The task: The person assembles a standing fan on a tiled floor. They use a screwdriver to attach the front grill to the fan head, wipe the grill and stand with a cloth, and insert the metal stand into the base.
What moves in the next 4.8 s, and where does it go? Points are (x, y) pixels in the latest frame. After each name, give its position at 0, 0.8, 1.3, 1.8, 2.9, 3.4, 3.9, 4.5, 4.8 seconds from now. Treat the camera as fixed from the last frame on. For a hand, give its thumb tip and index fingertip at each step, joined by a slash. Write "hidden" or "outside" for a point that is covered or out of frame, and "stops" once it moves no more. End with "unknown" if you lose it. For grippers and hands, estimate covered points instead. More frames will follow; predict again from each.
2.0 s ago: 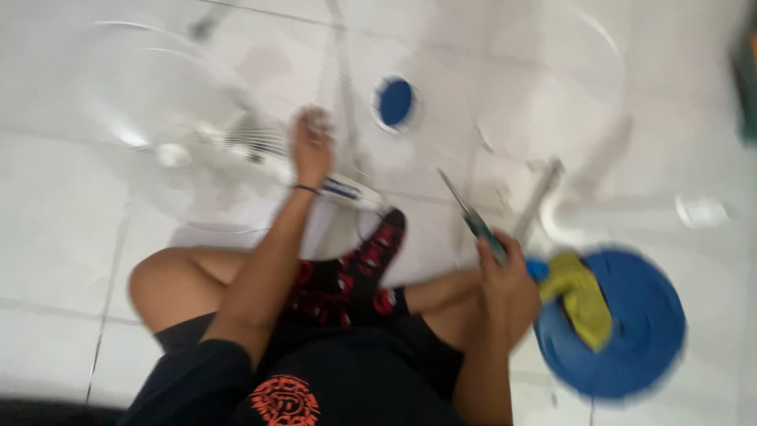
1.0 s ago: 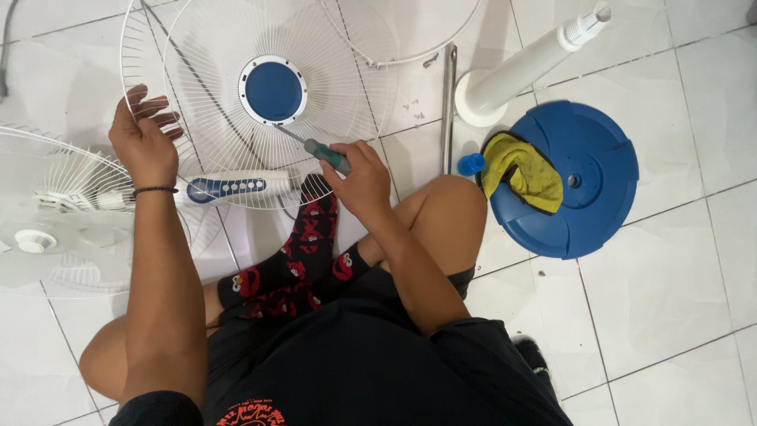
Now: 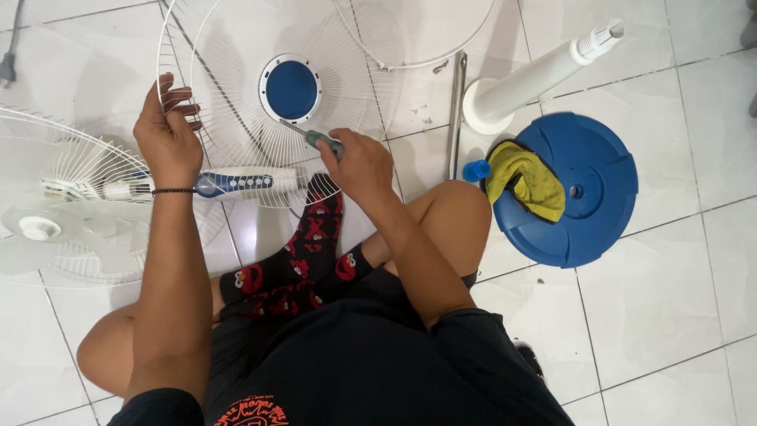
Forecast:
green-handled screwdriver: (312, 137) (319, 137) (318, 140) (321, 140) stops
left hand: (168, 117)/(172, 77) (185, 112)/(186, 71) (187, 112)/(189, 70) (197, 113)/(197, 71) (201, 110)/(201, 69) (205, 111)/(204, 67) (232, 140)/(219, 91) (225, 134)/(213, 76) (225, 138)/(218, 79)
right hand: (320, 146)/(333, 136) (327, 146)/(343, 132) (325, 159)/(341, 132) (332, 161)/(345, 144) (331, 158)/(348, 147) (329, 154)/(347, 150) (354, 153)/(332, 133) (348, 149)/(330, 130) (338, 153)/(330, 134)

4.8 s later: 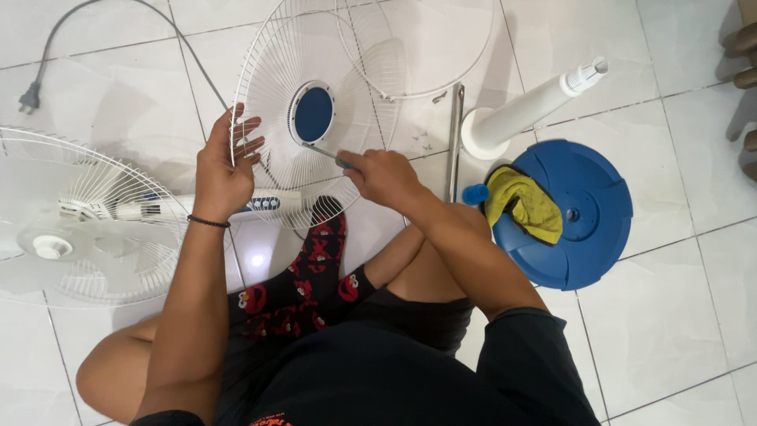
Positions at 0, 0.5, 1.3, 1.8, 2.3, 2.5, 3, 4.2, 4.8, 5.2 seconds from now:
green-handled screwdriver: (336, 159) (341, 160) (337, 159) (349, 131) (336, 125) (336, 123) (338, 123) (336, 119) (343, 114) (344, 114)
left hand: (243, 161)/(239, 106) (242, 158)/(241, 105) (240, 162)/(240, 107) (227, 160)/(226, 108) (228, 165)/(223, 113) (228, 164)/(223, 113) (229, 164)/(225, 114) (233, 163)/(230, 113) (242, 167)/(239, 116) (242, 168)/(237, 112)
right hand: (349, 174)/(341, 156) (356, 175)/(351, 153) (347, 165)/(345, 155) (362, 150)/(360, 127) (352, 144)/(345, 122) (352, 142)/(346, 121) (352, 141)/(346, 120) (358, 132)/(341, 118) (353, 123)/(356, 113) (358, 132)/(357, 113)

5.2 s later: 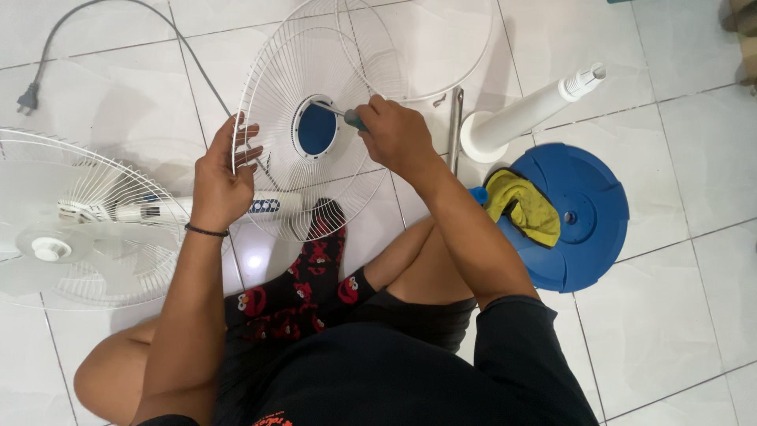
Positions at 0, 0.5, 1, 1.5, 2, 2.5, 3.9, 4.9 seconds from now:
white wire fan grill with blue center cap: (316, 127) (312, 123) (305, 124) (307, 128) (307, 128) (309, 127) (284, 134) (213, 137)
green-handled screwdriver: (347, 115) (356, 110) (362, 140) (361, 141) (361, 140) (360, 134) (385, 191) (388, 177)
left hand: (244, 169)/(240, 113) (229, 160)/(221, 109) (219, 163)/(213, 111) (220, 162)/(215, 113) (222, 163)/(216, 113) (232, 169)/(230, 112) (211, 188)/(181, 162) (152, 270)/(101, 267)
right hand: (361, 133)/(360, 114) (370, 133)/(372, 111) (376, 157)/(373, 138) (373, 157)/(370, 139) (377, 151)/(366, 140) (373, 144)/(364, 139) (370, 191)/(372, 178) (409, 259)/(404, 225)

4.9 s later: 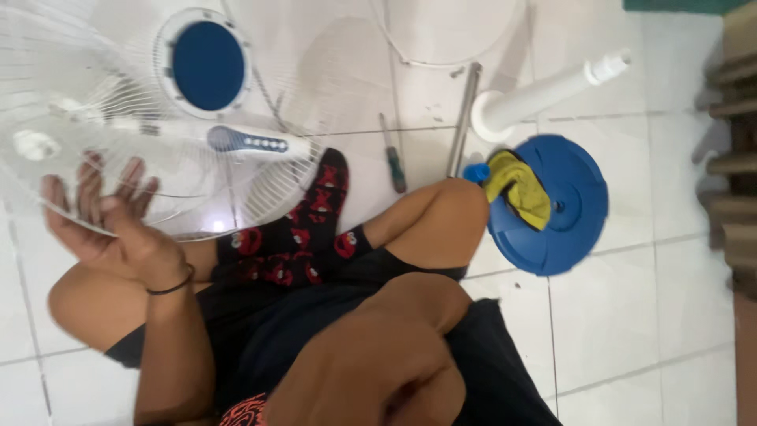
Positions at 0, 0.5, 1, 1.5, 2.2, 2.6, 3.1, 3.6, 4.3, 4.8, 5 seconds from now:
white wire fan grill with blue center cap: (206, 65) (245, 156) (77, 177) outside outside (8, 134) (41, 72) (15, 49) (81, 92) (131, 151) (131, 151)
white plastic rim ring: (447, 6) (447, 6) (447, 6) (447, 6) (447, 6) (447, 6) (447, 6) (447, 6) outside outside outside
left hand: (115, 196)/(55, 183) (128, 238)/(85, 194) outside outside outside outside outside outside outside (27, 190)/outside (165, 150)/(131, 110)
right hand: (396, 232)/(399, 193) (399, 211)/(381, 182) (227, 188)/(272, 119) (56, 16)/(93, 12) (76, 69)/(95, 51) (94, 49)/(108, 28) outside (276, 52)/(283, 37) (325, 62)/(327, 52) (243, 104)/(246, 97) (213, 139)/(213, 132)

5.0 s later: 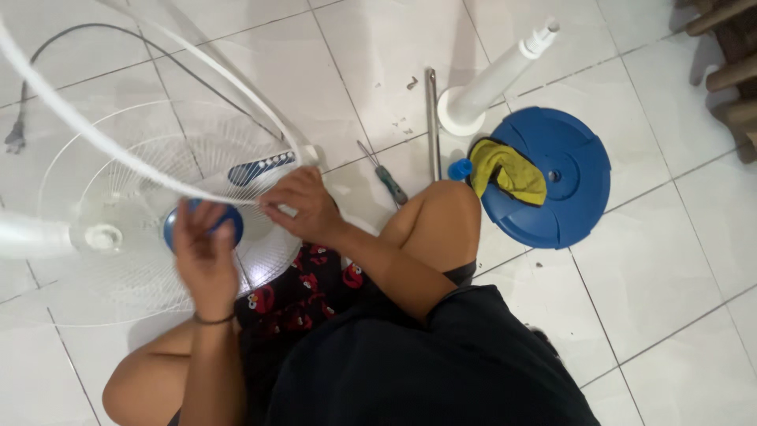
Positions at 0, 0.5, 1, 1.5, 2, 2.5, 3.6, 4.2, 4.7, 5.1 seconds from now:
white plastic rim ring: (148, 89) (307, 78) (279, 61) (213, 58) (254, 67) (291, 77) (277, 59) outside (256, 22) (267, 15)
yellow and gray cloth: (506, 170) (506, 170) (492, 182) (539, 199) (332, 198) (300, 209) (268, 132) (249, 117) (258, 83) (282, 87)
left hand: (225, 231)/(187, 205) (252, 197)/(245, 173) (230, 193)/(218, 169) (240, 185)/(228, 160) (275, 186)/(276, 159) (287, 183)/(289, 161) (274, 206)/(260, 203) (235, 151)/(238, 144) (259, 177)/(257, 176) (258, 192)/(248, 172)
right hand: (264, 207)/(263, 201) (485, 157)/(511, 142) (530, 184)/(544, 183) (578, 193)/(578, 192) (378, 165)/(349, 156) (302, 208)/(291, 191) (282, 106)/(271, 100) (243, 104)/(234, 87) (265, 10)/(252, 14) (258, 37)/(250, 26)

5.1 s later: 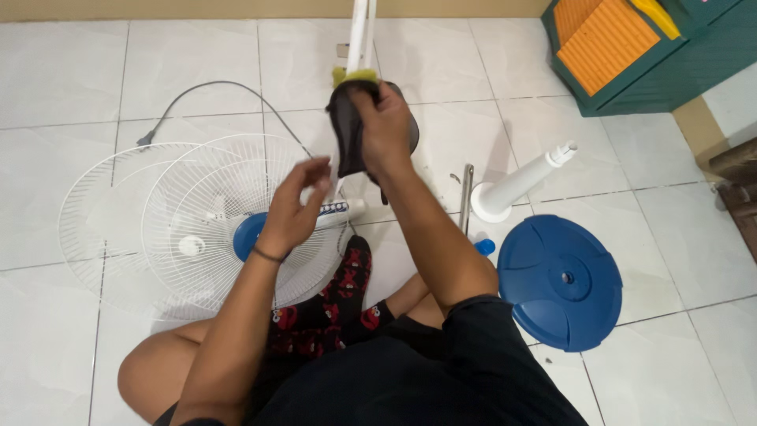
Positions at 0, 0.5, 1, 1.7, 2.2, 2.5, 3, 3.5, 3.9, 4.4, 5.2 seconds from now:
white plastic rim ring: (356, 83) (344, 97) (351, 109) (382, 92) (374, 105) (385, 113) (374, 102) (366, 105) (364, 107) (348, 103) (342, 103)
yellow and gray cloth: (358, 122) (344, 127) (358, 97) (357, 147) (360, 143) (386, 112) (365, 135) (349, 122) (371, 104) (343, 164) (349, 147)
left hand: (329, 180)/(325, 167) (330, 170)/(325, 181) (321, 195)/(322, 207) (327, 147)/(332, 141) (341, 173)/(341, 165) (336, 206)/(336, 200) (338, 156)/(346, 158) (333, 190)/(328, 199) (323, 208)/(324, 212) (334, 161)/(332, 158) (331, 152)/(335, 145)
right hand: (354, 86)/(350, 80) (347, 81)/(339, 83) (369, 47)/(359, 58) (371, 117)/(368, 99) (379, 108)/(376, 93) (420, 71)/(414, 55) (366, 102)/(391, 86) (380, 62)/(398, 53) (379, 65)/(398, 49) (347, 114)/(375, 89) (344, 111)/(379, 99)

